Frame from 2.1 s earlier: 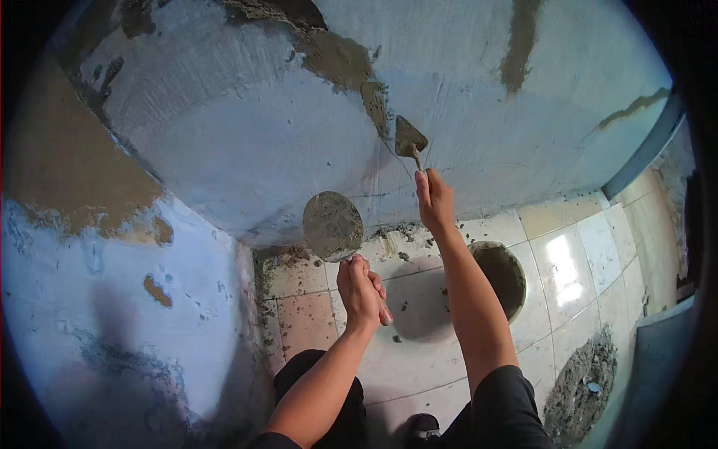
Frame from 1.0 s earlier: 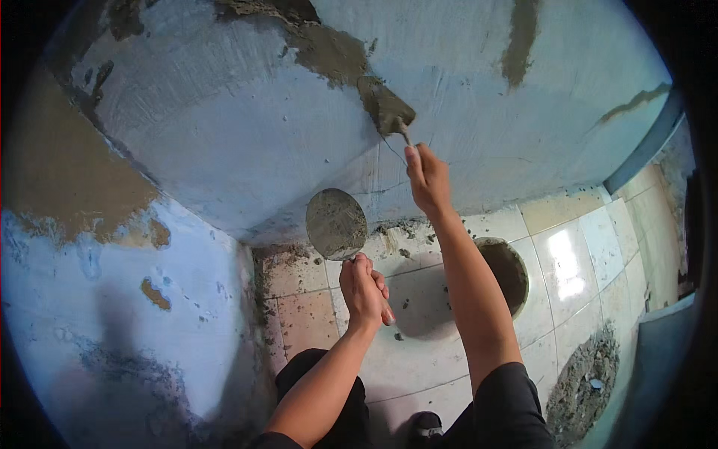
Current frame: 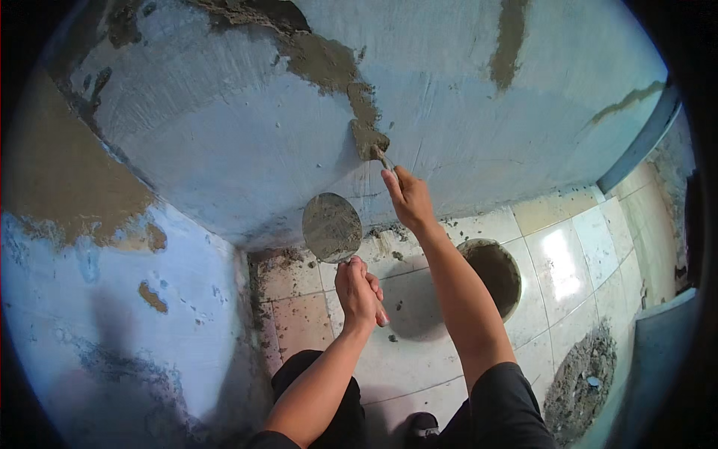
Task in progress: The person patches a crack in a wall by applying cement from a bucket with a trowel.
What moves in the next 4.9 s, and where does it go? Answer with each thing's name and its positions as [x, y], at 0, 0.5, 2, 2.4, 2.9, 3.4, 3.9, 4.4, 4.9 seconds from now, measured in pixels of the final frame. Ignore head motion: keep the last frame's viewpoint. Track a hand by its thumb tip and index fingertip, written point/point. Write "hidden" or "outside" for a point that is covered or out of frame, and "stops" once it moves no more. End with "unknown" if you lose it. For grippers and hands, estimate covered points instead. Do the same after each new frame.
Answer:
small pointed trowel: [370, 141] [383, 141] [380, 155] [389, 159] [387, 141] [386, 167] [388, 138] [430, 212] [440, 253]
large oval trowel with wooden handle: [333, 230] [334, 230] [337, 232] [338, 233] [339, 230] [340, 229] [344, 228] [369, 221] [390, 219]
left hand: [357, 258]/[360, 274] [355, 257]/[361, 273] [361, 260]/[364, 275] [362, 260]/[365, 275] [361, 260]/[364, 275] [364, 259]/[366, 276] [363, 259]/[367, 277] [376, 258]/[375, 279] [390, 259]/[387, 282]
right hand: [385, 170]/[398, 184] [390, 173]/[400, 188] [388, 183]/[398, 197] [397, 186]/[408, 199] [394, 177]/[406, 190] [394, 191]/[406, 202] [396, 175]/[407, 189] [455, 237]/[454, 249] [468, 272]/[470, 276]

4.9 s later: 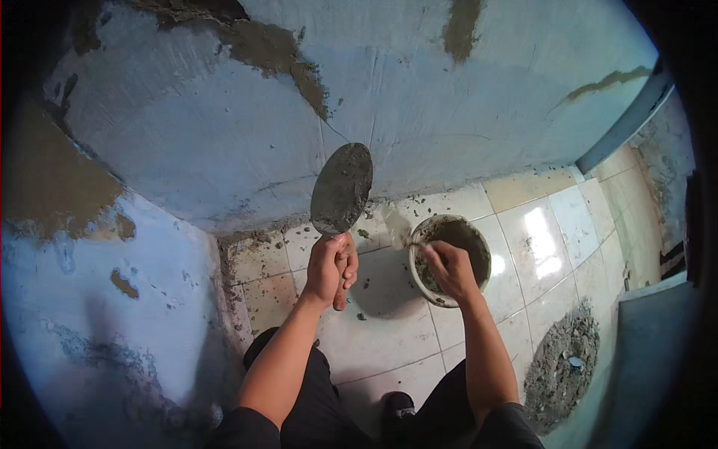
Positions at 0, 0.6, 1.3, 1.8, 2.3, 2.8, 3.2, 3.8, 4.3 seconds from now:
small pointed trowel: [398, 228] [396, 218] [424, 201] [414, 214] [411, 203] [414, 201] [407, 215] [403, 208] [377, 235]
large oval trowel with wooden handle: [341, 194] [367, 218] [388, 219] [346, 194] [362, 206] [366, 212] [368, 213] [339, 201] [340, 198]
left hand: [342, 234]/[341, 258] [365, 243]/[361, 262] [380, 251]/[370, 275] [344, 230]/[341, 254] [362, 249]/[358, 262] [366, 258]/[361, 258] [366, 256]/[359, 258] [351, 238]/[348, 253] [362, 244]/[355, 250]
right hand: [428, 247]/[432, 252] [396, 246]/[400, 236] [404, 236]/[414, 223] [399, 251]/[406, 248] [426, 234]/[411, 239] [427, 232]/[419, 249] [417, 240]/[414, 260] [417, 257]/[420, 238] [399, 271]/[395, 250]

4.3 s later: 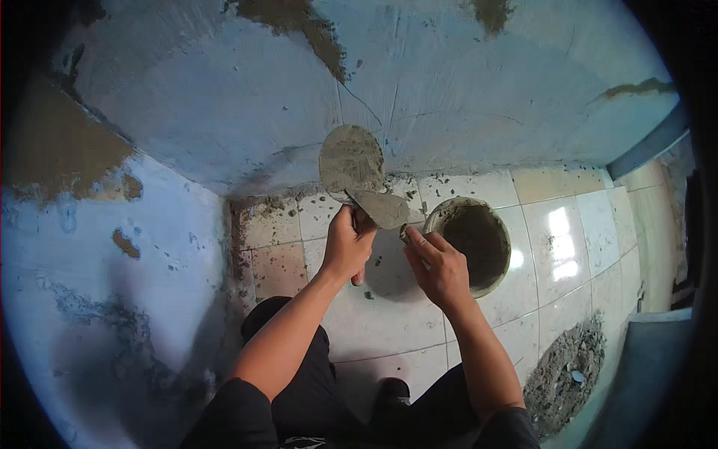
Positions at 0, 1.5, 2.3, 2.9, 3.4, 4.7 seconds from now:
small pointed trowel: [387, 210] [427, 185] [408, 192] [428, 185] [406, 121] [364, 77]
large oval trowel with wooden handle: [351, 167] [379, 181] [360, 171] [379, 187] [319, 177] [314, 177]
left hand: [371, 218]/[363, 224] [391, 235]/[367, 252] [382, 228]/[372, 231] [383, 245]/[351, 261] [351, 213]/[334, 224] [347, 216]/[331, 228]
right hand: [407, 252]/[405, 229] [441, 229]/[443, 208] [421, 243]/[422, 221] [441, 229]/[444, 207] [391, 167]/[397, 181] [377, 112]/[400, 123]

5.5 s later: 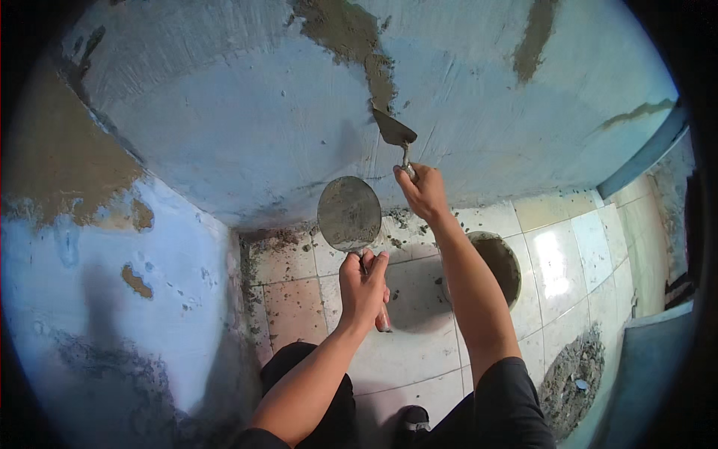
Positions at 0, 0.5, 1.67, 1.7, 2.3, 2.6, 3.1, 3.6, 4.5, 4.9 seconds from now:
small pointed trowel: [396, 131] [409, 131] [375, 141] [375, 138] [309, 105] [301, 165] [387, 180] [365, 97] [303, 81] [314, 52]
large oval trowel with wooden handle: [349, 217] [352, 216] [290, 216] [284, 216] [215, 238] [229, 225] [303, 233] [255, 168] [245, 144] [250, 150]
left hand: [385, 254]/[370, 265] [386, 253]/[371, 266] [340, 242]/[332, 256] [332, 242]/[325, 256] [261, 255]/[260, 265] [275, 253]/[275, 269] [344, 288]/[330, 308] [313, 225]/[299, 252] [299, 207]/[282, 246] [308, 213]/[290, 249]
right hand: [394, 171]/[409, 187] [401, 168]/[410, 187] [375, 173]/[365, 194] [371, 169]/[360, 191] [318, 138]/[300, 169] [317, 196]/[317, 221] [431, 214]/[429, 225] [367, 145]/[370, 159] [305, 127]/[311, 144] [324, 103]/[338, 121]

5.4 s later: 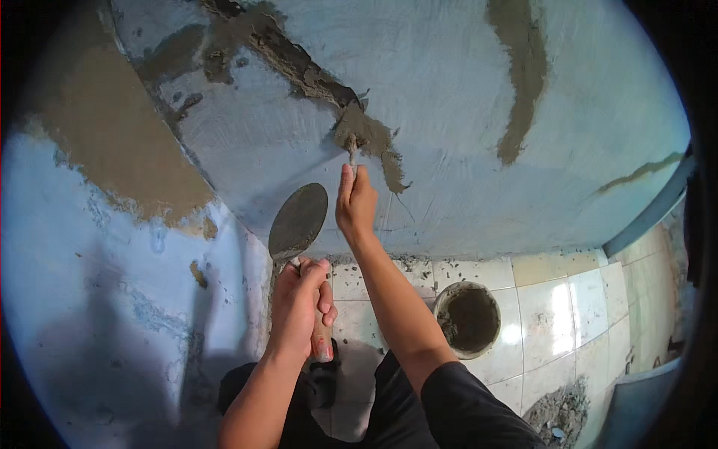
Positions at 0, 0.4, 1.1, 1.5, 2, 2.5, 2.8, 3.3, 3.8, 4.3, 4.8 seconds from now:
small pointed trowel: [351, 130] [399, 199] [395, 202] [405, 213] [382, 190] [389, 171] [384, 187] [371, 154] [369, 137] [357, 162] [377, 132]
large oval trowel with wooden handle: [297, 226] [298, 229] [307, 231] [318, 231] [319, 231] [342, 223] [350, 212] [343, 212] stops
left hand: [326, 264]/[313, 279] [326, 268]/[313, 285] [329, 272]/[317, 290] [339, 271]/[327, 288] [340, 270]/[329, 283] [364, 262]/[347, 276] [370, 254]/[353, 268] [367, 255]/[351, 271] stops
right hand: [346, 172]/[350, 185] [388, 222]/[379, 231] [386, 226]/[378, 235] [398, 230]/[387, 240] [389, 212]/[400, 223] [398, 198]/[411, 207] [389, 203]/[403, 211] [383, 182]/[396, 194] [374, 173]/[388, 184] [370, 191]/[386, 199] [381, 178]/[386, 183]

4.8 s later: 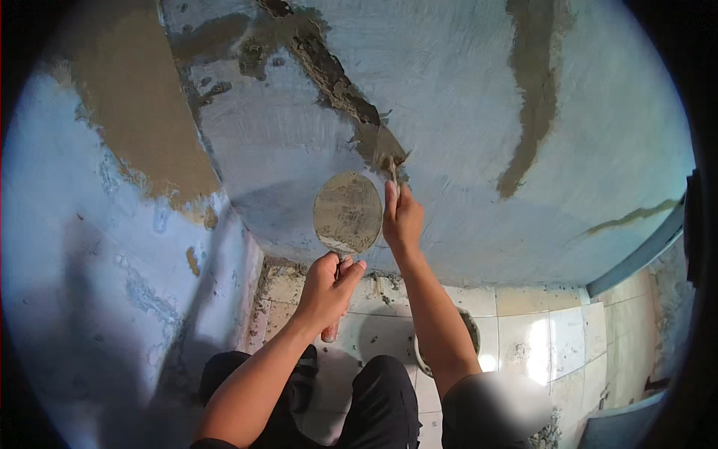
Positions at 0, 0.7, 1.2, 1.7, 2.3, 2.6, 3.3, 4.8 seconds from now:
small pointed trowel: [388, 150] [391, 150] [388, 152] [413, 163] [395, 175] [346, 149] [390, 203] [407, 221]
large oval trowel with wooden handle: [348, 217] [343, 214] [342, 214] [350, 220] [338, 213] [318, 202] [313, 208] [348, 230]
left hand: [364, 263]/[345, 276] [361, 261]/[342, 275] [358, 259]/[339, 276] [366, 265]/[347, 280] [359, 260]/[343, 276] [343, 253]/[327, 270] [335, 257]/[318, 272] [361, 279]/[341, 292]
right hand: [386, 194]/[389, 200] [396, 190]/[406, 201] [394, 189]/[405, 197] [407, 199]/[415, 209] [386, 209]/[387, 219] [312, 206]/[324, 202] [367, 224]/[359, 233] [394, 243]/[388, 253]

